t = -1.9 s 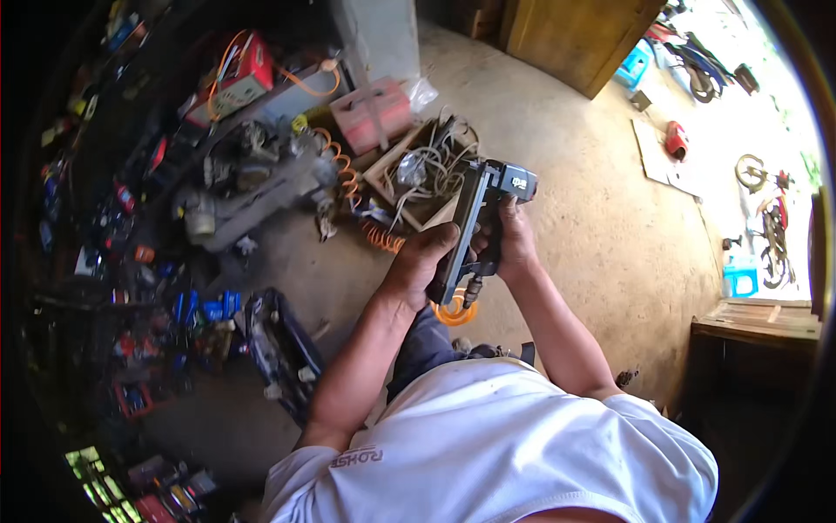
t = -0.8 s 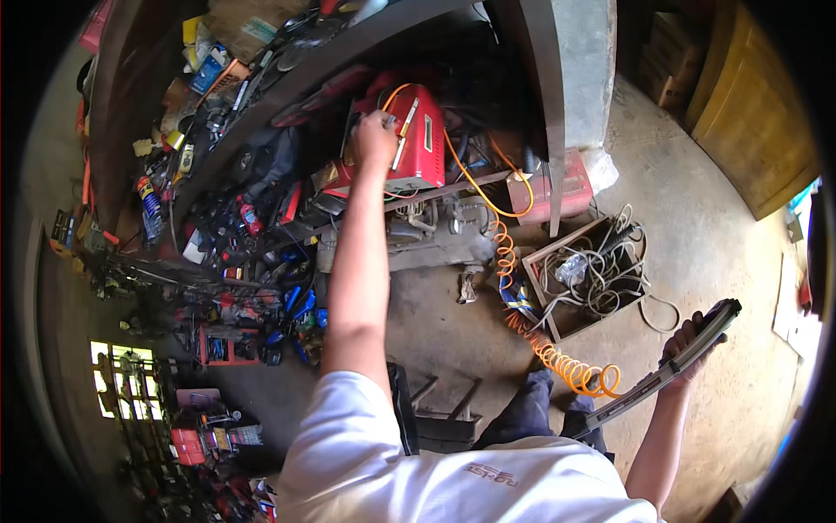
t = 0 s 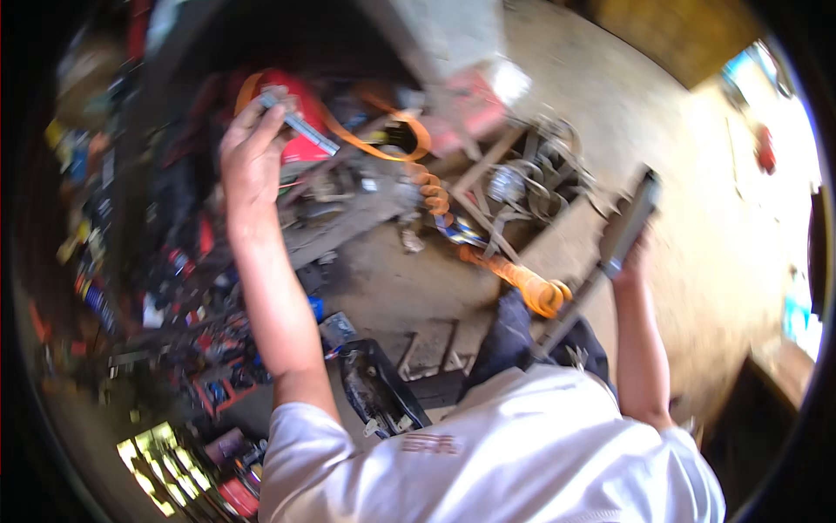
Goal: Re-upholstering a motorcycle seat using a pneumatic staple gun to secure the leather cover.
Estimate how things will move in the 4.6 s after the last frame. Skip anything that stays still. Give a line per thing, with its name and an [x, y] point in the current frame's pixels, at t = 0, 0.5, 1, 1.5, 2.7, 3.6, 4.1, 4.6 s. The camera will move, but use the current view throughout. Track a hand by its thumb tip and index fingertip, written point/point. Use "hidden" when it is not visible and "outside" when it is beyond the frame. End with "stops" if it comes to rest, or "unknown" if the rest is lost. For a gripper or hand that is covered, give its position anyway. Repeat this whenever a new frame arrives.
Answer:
black pneumatic staple gun: [627, 233] [592, 238] [592, 237] [591, 237] [591, 256] [564, 269] [515, 322] [490, 404]
silver strip of staples: [303, 128] [604, 205] [611, 212] [609, 218] hidden hidden hidden hidden
left hand: [277, 103]/[279, 86] [616, 189]/[620, 165] [621, 202]/[627, 183] [617, 208]/[626, 176] [577, 297]/[603, 193] [545, 241]/[540, 225] [480, 424]/[477, 421] [424, 444]/[424, 441]
right hand: [652, 211]/[616, 198] [629, 202]/[587, 208] [631, 202]/[589, 203] [628, 204]/[587, 203] [617, 220]/[582, 238] [585, 233]/[567, 246] [517, 327]/[513, 317] [494, 415]/[490, 402]

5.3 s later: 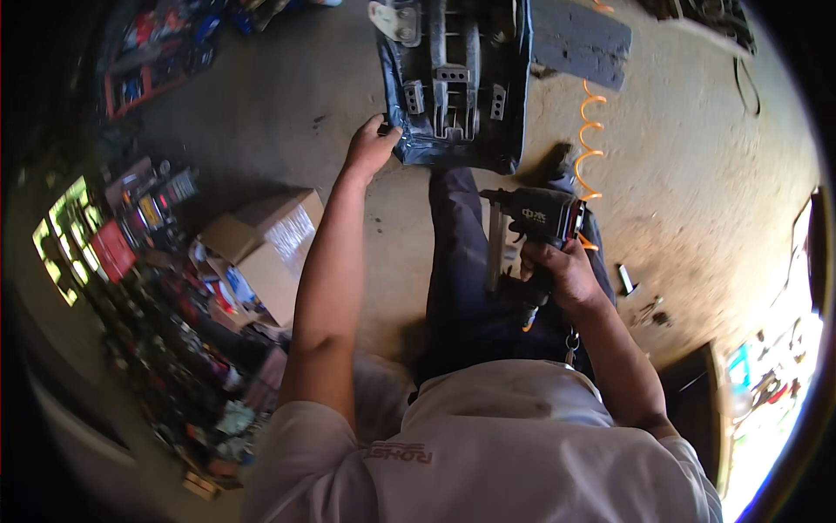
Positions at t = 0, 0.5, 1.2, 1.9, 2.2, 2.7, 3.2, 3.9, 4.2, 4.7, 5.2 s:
black pneumatic staple gun: [533, 229] [433, 176] [419, 162] [422, 158] [423, 154] [430, 165] [418, 154] [424, 156] [433, 178] [425, 171] [433, 172]
black motorcycle seat: [455, 63] [452, 74] [450, 70] [449, 68] [451, 74] [450, 73] [446, 70] [443, 62] [436, 62] [441, 66] [444, 66]
left hand: [399, 127]/[389, 118] [398, 115]/[399, 126] [401, 74]/[390, 102] [399, 79]/[387, 103] [401, 79]/[393, 97] [404, 77]/[394, 96] [400, 76]/[390, 99] [397, 72]/[387, 94] [395, 74]/[389, 89] [403, 125]/[399, 129] [396, 123]/[392, 129]
right hand: [530, 248]/[525, 242] [422, 179]/[422, 182] [405, 161]/[404, 160] [406, 155]/[405, 155] [405, 148]/[407, 153] [413, 164]/[415, 165] [400, 149]/[401, 155] [406, 157]/[407, 158] [414, 181]/[417, 178] [408, 176]/[408, 169] [422, 169]/[413, 169]

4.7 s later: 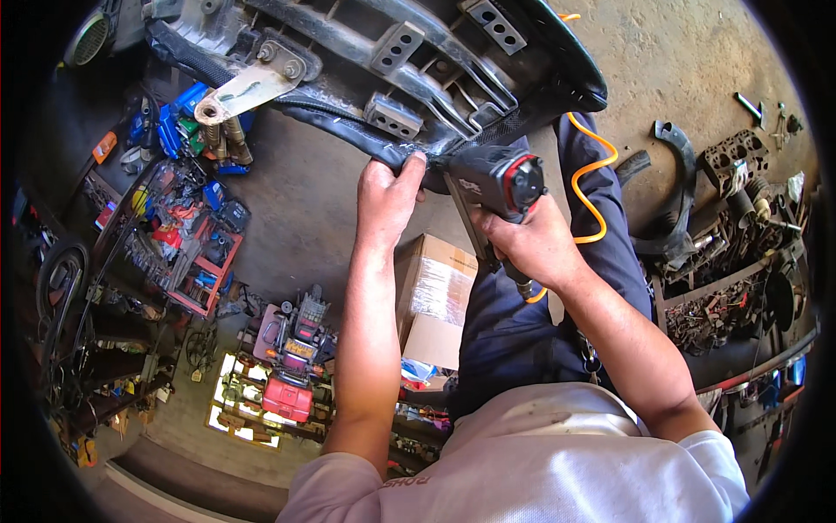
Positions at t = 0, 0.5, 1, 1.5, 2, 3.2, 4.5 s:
black pneumatic staple gun: [494, 190] [506, 179] [494, 166] [493, 165] [489, 166] [483, 164] [499, 177]
left hand: [421, 153]/[424, 160] [416, 154]/[419, 162] [414, 155]/[420, 164] [383, 145]/[410, 173] [382, 146]/[382, 152] [396, 150]/[392, 142] [388, 155]/[386, 150]
right hand: [479, 216]/[473, 203] [489, 189]/[480, 195] [483, 176]/[481, 182] [476, 188]/[479, 188] [476, 187]/[468, 186] [464, 183]/[476, 192] [485, 205]/[478, 193]

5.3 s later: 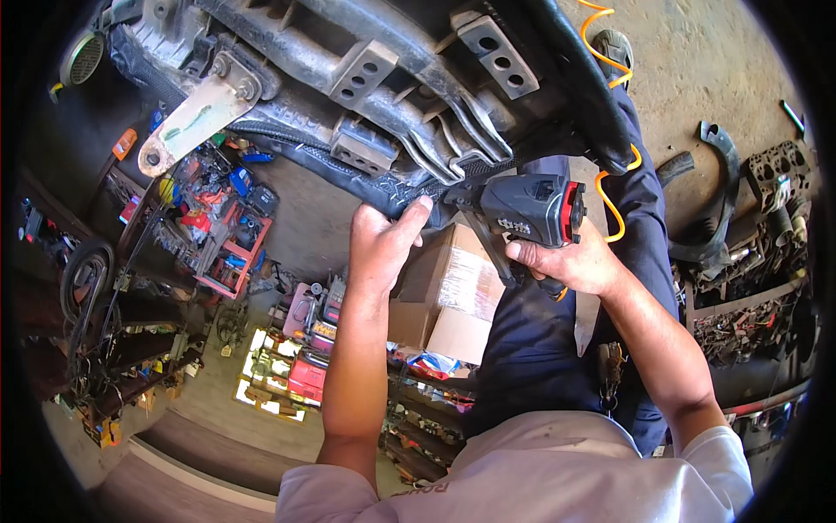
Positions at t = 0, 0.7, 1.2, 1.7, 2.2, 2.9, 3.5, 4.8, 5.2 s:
black pneumatic staple gun: [525, 218] [504, 220] [502, 208] [492, 214] [533, 211] [505, 209] [508, 210] [519, 207] [500, 225]
black motorcycle seat: [366, 68] [395, 65] [425, 51] [416, 54] [403, 57] [384, 64] [379, 57] [379, 68] [376, 66]
left hand: [424, 197]/[426, 195] [431, 194]/[434, 187] [436, 189]/[440, 190] [436, 193]/[434, 184] [427, 195]/[423, 181] [415, 198]/[418, 208] [416, 196]/[417, 197] [406, 191]/[406, 202] [401, 195]/[402, 194]
right hand: [509, 255]/[505, 223] [510, 253]/[506, 228] [515, 241]/[513, 210] [518, 235]/[513, 197] [515, 251]/[510, 216] [481, 237]/[480, 211] [487, 240]/[486, 225] [496, 232]/[494, 219] [478, 255]/[479, 246]

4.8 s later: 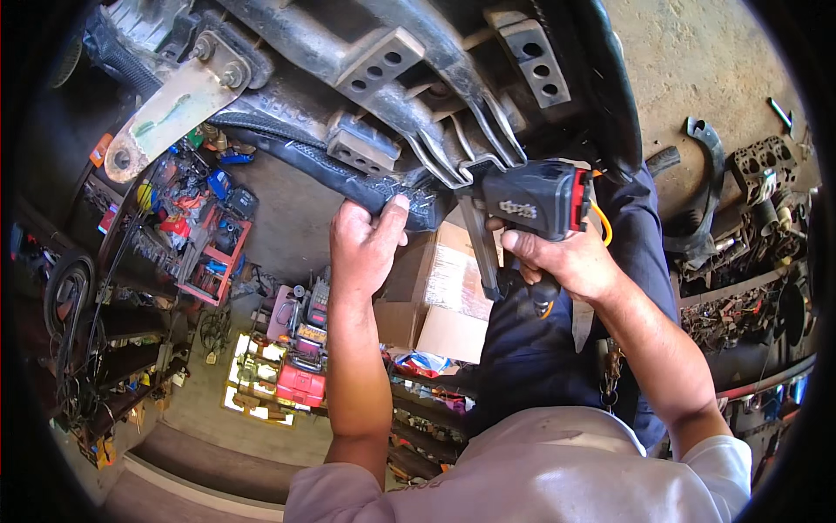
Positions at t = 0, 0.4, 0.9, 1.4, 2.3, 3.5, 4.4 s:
black pneumatic staple gun: [525, 212] [506, 231] [497, 222] [580, 243] [573, 249] [518, 218] [512, 254]
black motorcycle seat: [372, 63] [369, 61] [367, 58] [368, 52] [411, 58] [454, 56] [443, 39]
left hand: [402, 196]/[402, 207] [397, 200]/[396, 199] [391, 196]/[391, 198] [396, 197]/[392, 189] [436, 183]/[422, 167] [428, 182]/[430, 185] [427, 185]/[423, 179]
right hand: [503, 239]/[498, 225] [484, 263]/[484, 252] [473, 257]/[485, 260] [566, 270]/[548, 251] [573, 285]/[569, 246] [536, 237]/[526, 185] [528, 270]/[516, 215]

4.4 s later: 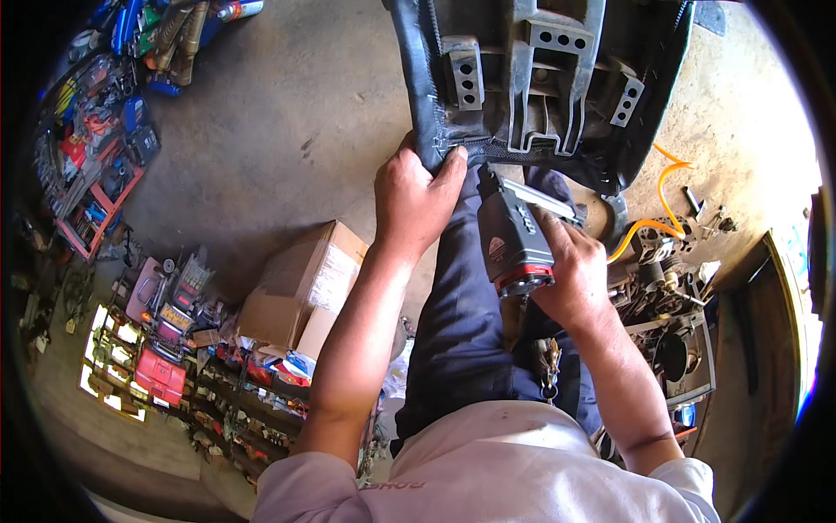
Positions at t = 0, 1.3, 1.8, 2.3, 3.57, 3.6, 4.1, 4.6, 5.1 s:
black pneumatic staple gun: [515, 235] [496, 192] [539, 238] [545, 213] [496, 210] [495, 208] [490, 195] [589, 260] [704, 129]
black motorcycle seat: [546, 52] [537, 42] [527, 47] [525, 54] [512, 42] [513, 42] [513, 39] outside outside
left hand: [460, 151]/[446, 147] [444, 148]/[438, 157] [447, 153]/[436, 145] [458, 159]/[450, 149] [435, 152]/[430, 134] [434, 151]/[430, 136] [437, 151]/[428, 140] [423, 147]/[416, 128] [414, 112]/[396, 79]
right hand: [522, 254]/[533, 201] [507, 210]/[520, 183] [537, 264]/[557, 205] [541, 241]/[567, 191] [506, 242]/[516, 196] [503, 238]/[513, 193] [500, 224]/[509, 188] [600, 278]/[602, 243] [698, 170]/[724, 126]

